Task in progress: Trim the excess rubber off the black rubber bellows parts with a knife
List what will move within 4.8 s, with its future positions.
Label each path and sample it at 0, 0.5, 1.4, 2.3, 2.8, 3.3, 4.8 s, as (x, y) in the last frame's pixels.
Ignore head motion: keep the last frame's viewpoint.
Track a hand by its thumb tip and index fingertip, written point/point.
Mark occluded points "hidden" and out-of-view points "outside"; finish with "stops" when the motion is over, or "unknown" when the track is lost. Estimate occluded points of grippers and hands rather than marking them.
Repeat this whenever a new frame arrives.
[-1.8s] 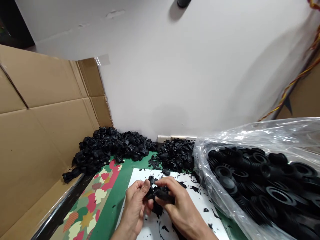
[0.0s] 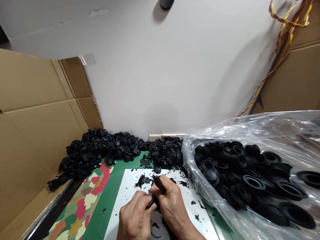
black rubber bellows part: (151, 201) (154, 194) (148, 189) (151, 192) (144, 184) (138, 183) (151, 192)
black-handled trimming knife: (160, 186) (175, 174) (160, 191) (166, 190) (172, 185) (167, 189) (168, 182)
left hand: (152, 201)/(159, 203) (161, 203)/(159, 189) (154, 192)/(150, 183) (151, 192)/(156, 186) (142, 184)/(141, 178) (136, 182)/(140, 174) (152, 197)/(150, 184)
right hand: (155, 188)/(159, 196) (169, 170)/(171, 179) (151, 188)/(153, 197) (158, 186)/(154, 187) (164, 178)/(166, 189) (160, 183)/(159, 193) (156, 192)/(157, 196)

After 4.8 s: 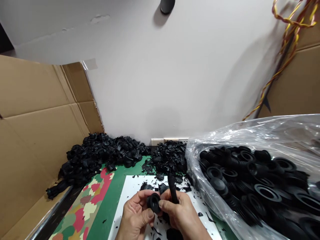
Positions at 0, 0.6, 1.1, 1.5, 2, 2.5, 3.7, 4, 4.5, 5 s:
black rubber bellows part: (154, 203) (155, 203) (152, 199) (151, 199) (153, 204) (153, 204) (153, 204) (152, 204) (150, 206) (149, 207)
black-handled trimming knife: (173, 191) (174, 191) (176, 190) (179, 187) (171, 197) (173, 192) (172, 193) (171, 193) (170, 195) (168, 195)
left hand: (156, 209)/(153, 193) (155, 207)/(152, 192) (154, 204)/(150, 190) (153, 204)/(149, 189) (158, 212)/(154, 194) (154, 209)/(152, 198) (155, 208)/(152, 200) (154, 208)/(152, 201) (153, 207)/(151, 203) (152, 205)/(151, 205)
right hand: (160, 202)/(161, 207) (159, 198)/(161, 205) (158, 196)/(159, 199) (162, 189)/(161, 196) (153, 202)/(157, 207) (157, 199)/(163, 208) (155, 198)/(162, 208) (154, 199)/(161, 208) (153, 200)/(158, 209) (151, 202)/(157, 211)

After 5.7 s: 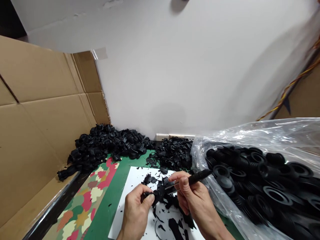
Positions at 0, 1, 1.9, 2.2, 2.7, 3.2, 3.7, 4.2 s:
black-handled trimming knife: (191, 179) (180, 184) (169, 183) (170, 185) (170, 185) (186, 186) (183, 189) (184, 192)
left hand: (153, 195)/(153, 198) (155, 197)/(155, 199) (155, 185)/(154, 188) (161, 198)/(159, 184) (156, 195)/(155, 188) (154, 196)/(155, 192) (154, 197)/(154, 195) (153, 196)/(153, 195)
right hand: (180, 175)/(170, 182) (162, 187)/(163, 190) (158, 190)/(158, 197) (157, 191)/(159, 196) (157, 189)/(161, 199) (167, 188)/(166, 183) (164, 191)/(165, 190) (164, 192)/(164, 191)

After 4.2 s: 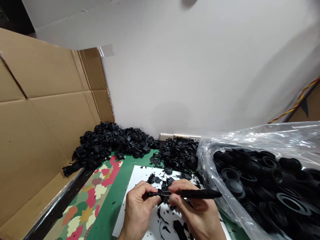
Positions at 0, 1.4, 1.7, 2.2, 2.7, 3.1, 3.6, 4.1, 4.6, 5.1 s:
black rubber bellows part: (154, 195) (155, 196) (156, 196) (156, 197) (155, 198) (156, 199) (160, 202) (159, 201) stops
black-handled trimming knife: (193, 194) (200, 182) (195, 187) (190, 194) (188, 191) (187, 191) (203, 179) (193, 188) (191, 190) (189, 190)
left hand: (158, 195)/(159, 195) (162, 198)/(161, 195) (162, 199)/(160, 194) (164, 199)/(160, 196) (162, 201)/(160, 199) (163, 201)/(162, 199) (164, 205)/(164, 200) stops
right hand: (171, 193)/(171, 192) (182, 179)/(181, 181) (175, 189)/(173, 188) (171, 196)/(169, 197) (170, 192)/(169, 192) (169, 193)/(169, 194) (186, 176)/(184, 177) (177, 191)/(175, 193) (172, 192)/(170, 191) (171, 193)/(170, 192)

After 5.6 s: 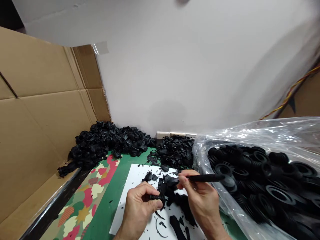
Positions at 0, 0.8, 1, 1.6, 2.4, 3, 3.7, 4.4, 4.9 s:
black-handled trimming knife: (199, 178) (186, 189) (186, 188) (184, 187) (188, 182) (186, 181) (187, 183) (194, 184) (183, 188)
right hand: (181, 175)/(179, 177) (167, 190)/(167, 193) (167, 191)/(167, 192) (166, 191)/(165, 193) (170, 181)/(169, 187) (169, 180)/(169, 188) (170, 185)/(169, 191) (173, 183)/(173, 189) (165, 193)/(164, 193)

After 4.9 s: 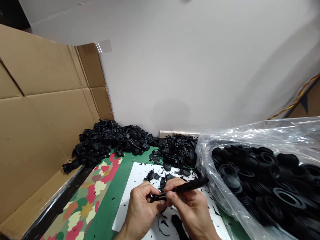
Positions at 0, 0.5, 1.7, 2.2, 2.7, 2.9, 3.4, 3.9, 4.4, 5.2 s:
black-handled trimming knife: (186, 187) (181, 198) (193, 175) (192, 179) (186, 185) (184, 186) (184, 192) (195, 175) (187, 186) (179, 208)
left hand: (169, 200)/(163, 200) (169, 201)/(164, 205) (165, 202)/(164, 193) (162, 198)/(162, 196) (163, 199)/(163, 198) (163, 199)/(163, 197) (165, 201)/(165, 202) (164, 199)/(162, 193) (165, 200)/(163, 196) (170, 202)/(165, 204)
right hand: (167, 191)/(166, 192) (165, 193)/(162, 200) (181, 175)/(177, 178) (177, 181)/(171, 179) (171, 188)/(167, 190) (170, 188)/(166, 190) (176, 185)/(169, 190) (182, 175)/(177, 178) (173, 188)/(168, 191) (170, 194)/(163, 199)

